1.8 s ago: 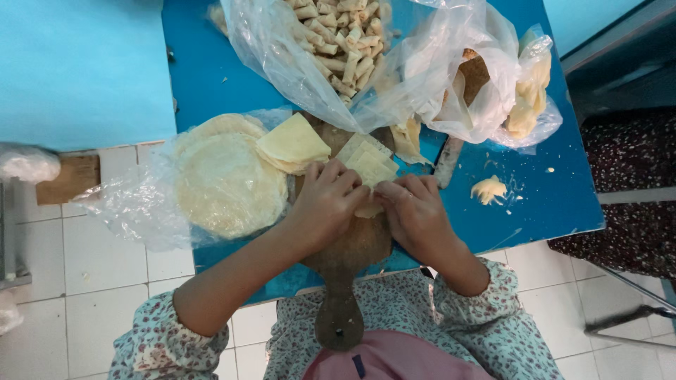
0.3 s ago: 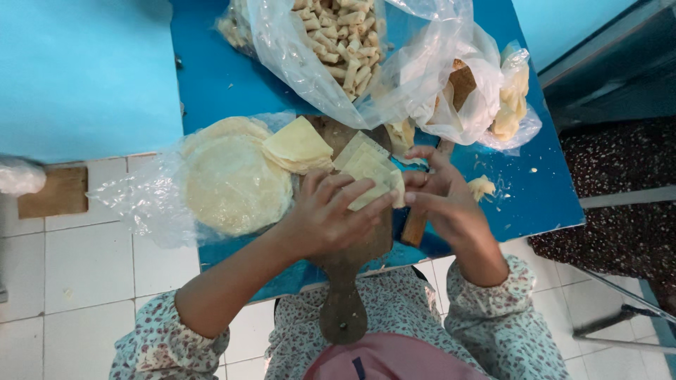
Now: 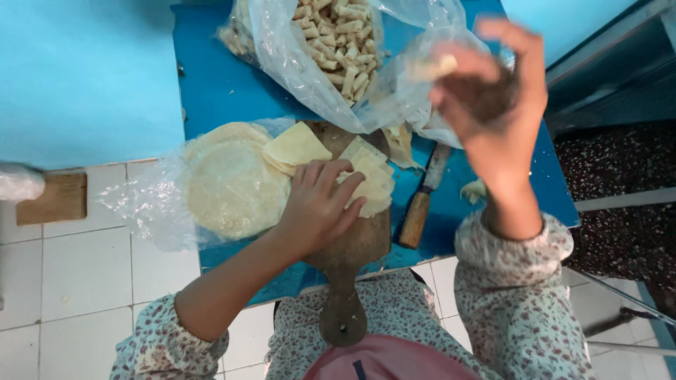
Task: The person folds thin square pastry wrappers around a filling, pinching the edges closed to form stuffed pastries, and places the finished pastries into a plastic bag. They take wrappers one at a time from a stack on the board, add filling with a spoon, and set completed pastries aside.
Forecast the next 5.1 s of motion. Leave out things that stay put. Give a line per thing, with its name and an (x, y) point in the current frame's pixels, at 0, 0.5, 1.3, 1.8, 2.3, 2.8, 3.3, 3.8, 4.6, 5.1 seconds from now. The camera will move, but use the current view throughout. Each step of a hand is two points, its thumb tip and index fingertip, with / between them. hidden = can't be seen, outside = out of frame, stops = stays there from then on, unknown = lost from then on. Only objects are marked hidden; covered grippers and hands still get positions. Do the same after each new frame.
white plastic spoon: hidden hidden (470, 104) (486, 100) (418, 154) (389, 187) (446, 136) (460, 121) stops
left hand: (360, 202)/(361, 176) (358, 206)/(340, 181) (362, 202)/(349, 192) (360, 198)/(357, 187) (358, 194)/(360, 180) (357, 193)/(356, 172) (360, 192)/(364, 177) (367, 204)/(372, 188) (364, 206)/(372, 191) (368, 212)/(374, 194)
right hand: (436, 101)/(483, 50) (448, 127)/(461, 100) (488, 96)/(518, 63) (526, 92)/(575, 67) (451, 134)/(480, 93) (423, 192)/(439, 183) (469, 148)/(495, 137) (392, 194)/(403, 172) (379, 201)/(391, 177) (381, 207)/(387, 186)

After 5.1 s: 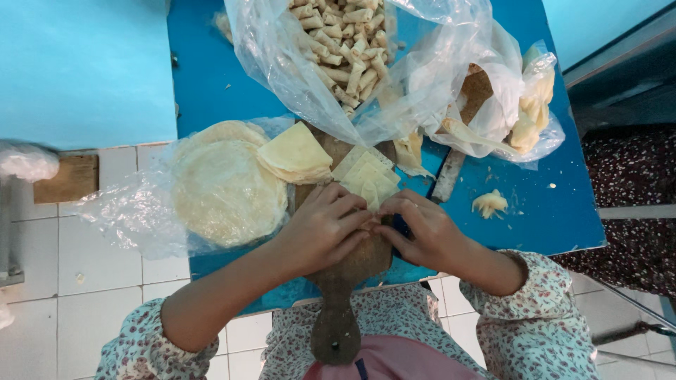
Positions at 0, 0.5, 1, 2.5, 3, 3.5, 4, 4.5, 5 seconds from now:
pastry wrapper made into a roll: (374, 212) (373, 211) (373, 210) (371, 201) (371, 199) (366, 182) (372, 189) (390, 204) (387, 86)
left hand: (362, 237)/(370, 218) (352, 228)/(366, 211) (360, 219)/(362, 212) (362, 206)/(367, 195) (362, 207)/(363, 199) (357, 205)/(364, 163) (364, 211)/(369, 184) (375, 236)/(390, 215) (361, 234)/(359, 202)
right hand: (377, 231)/(384, 211) (379, 234)/(384, 208) (381, 218)/(390, 199) (386, 210)/(378, 195) (383, 208)/(385, 194) (387, 199)/(377, 174) (389, 194)/(402, 165) (400, 211)/(409, 162) (459, 161)/(479, 146)

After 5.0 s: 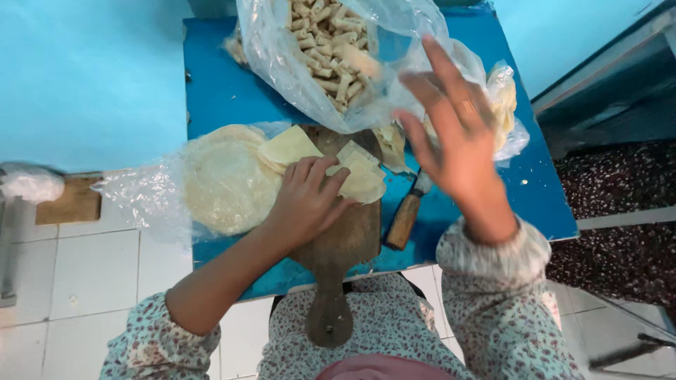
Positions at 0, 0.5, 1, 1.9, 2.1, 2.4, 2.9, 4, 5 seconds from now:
white plastic spoon: (450, 134) (452, 136) (453, 138) (459, 105) (458, 98) (461, 99) (455, 87) (426, 120) (388, 168)
left hand: (348, 204)/(345, 172) (350, 206)/(342, 174) (354, 204)/(346, 176) (355, 207)/(346, 177) (354, 208)/(344, 178) (354, 208)/(346, 179) (350, 201)/(338, 174) (342, 193)/(348, 182) (345, 189)/(349, 172)
right hand: (416, 111)/(425, 90) (451, 103)/(443, 83) (463, 141)/(478, 123) (470, 103)/(478, 85) (475, 94)/(479, 86) (480, 85)/(489, 69) (464, 89)/(465, 72) (453, 105)/(453, 94) (415, 172)/(398, 169)

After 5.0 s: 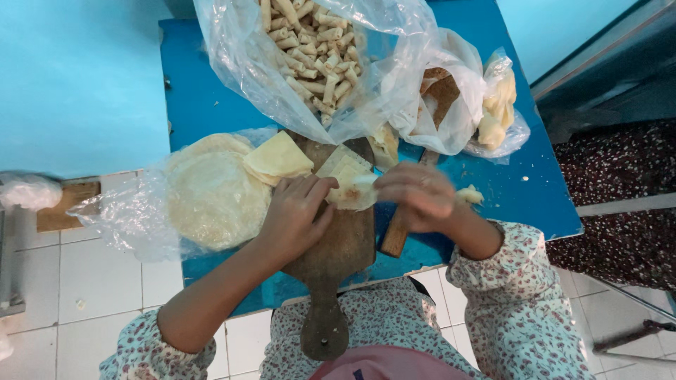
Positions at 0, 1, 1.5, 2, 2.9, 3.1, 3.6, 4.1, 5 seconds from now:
white plastic spoon: (375, 182) (474, 96) (413, 134) (372, 173) (372, 172) (372, 172) (459, 102) (451, 101) (451, 101)
right hand: (402, 189)/(383, 188) (512, 79)/(509, 75) (443, 115)/(442, 113) (390, 160)/(386, 162) (388, 156)/(386, 160) (388, 156)/(385, 161) (490, 86)/(493, 86) (374, 194)/(385, 173) (355, 194)/(364, 176)

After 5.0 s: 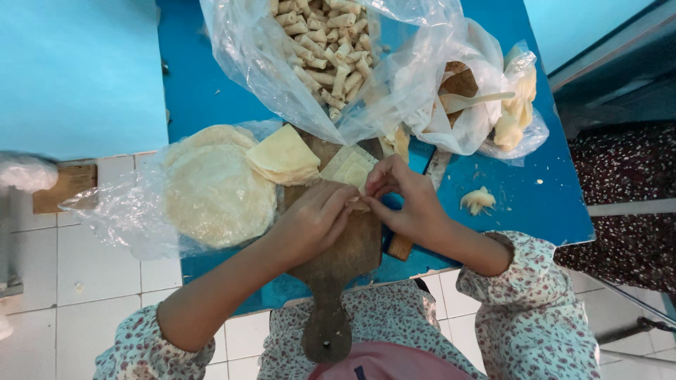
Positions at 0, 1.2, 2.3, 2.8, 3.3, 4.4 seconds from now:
pastry wrapper made into a roll: (359, 194) (360, 190) (360, 193) (360, 192) (357, 187) (352, 178)
left hand: (347, 213)/(353, 193) (349, 217)/(357, 198) (352, 211)/(353, 195) (339, 205)/(351, 192) (335, 206)/(348, 189) (339, 188)/(343, 170)
right hand: (365, 199)/(377, 181) (371, 203)/(373, 187) (368, 206)/(366, 187) (375, 194)/(372, 171) (368, 193)/(363, 181) (370, 191)/(354, 175)

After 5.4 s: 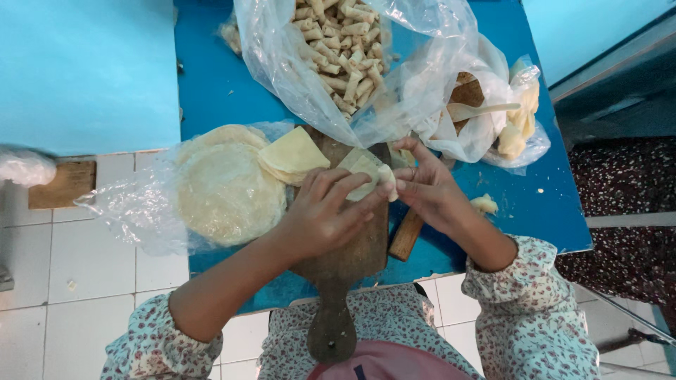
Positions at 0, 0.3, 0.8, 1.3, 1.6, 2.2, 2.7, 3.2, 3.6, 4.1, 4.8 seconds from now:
white plastic spoon: (478, 110) (478, 110) (478, 110) (478, 110) (492, 102) (493, 110) (503, 119) (461, 132) (393, 165) (402, 166) (512, 97)
pastry wrapper made into a roll: (388, 184) (401, 186) (413, 43) (415, 72) stops
left hand: (367, 216)/(386, 191) (360, 222)/(368, 178) (354, 208)/(355, 179) (353, 201)/(341, 179) (350, 197)/(345, 185) (352, 194)/(355, 180) (352, 193)/(357, 177) (351, 190)/(354, 176) (349, 184)/(351, 169) (351, 182)/(353, 164) (364, 191)/(372, 173)
right hand: (400, 185)/(396, 147) (413, 192)/(403, 146) (468, 113)/(478, 67) (478, 116)/(487, 99) (493, 103)/(503, 97) (489, 111)/(492, 93) (516, 104)/(527, 82) (494, 125)/(503, 96) (415, 165)/(424, 145) (418, 179)/(420, 171) (519, 109)/(541, 88)

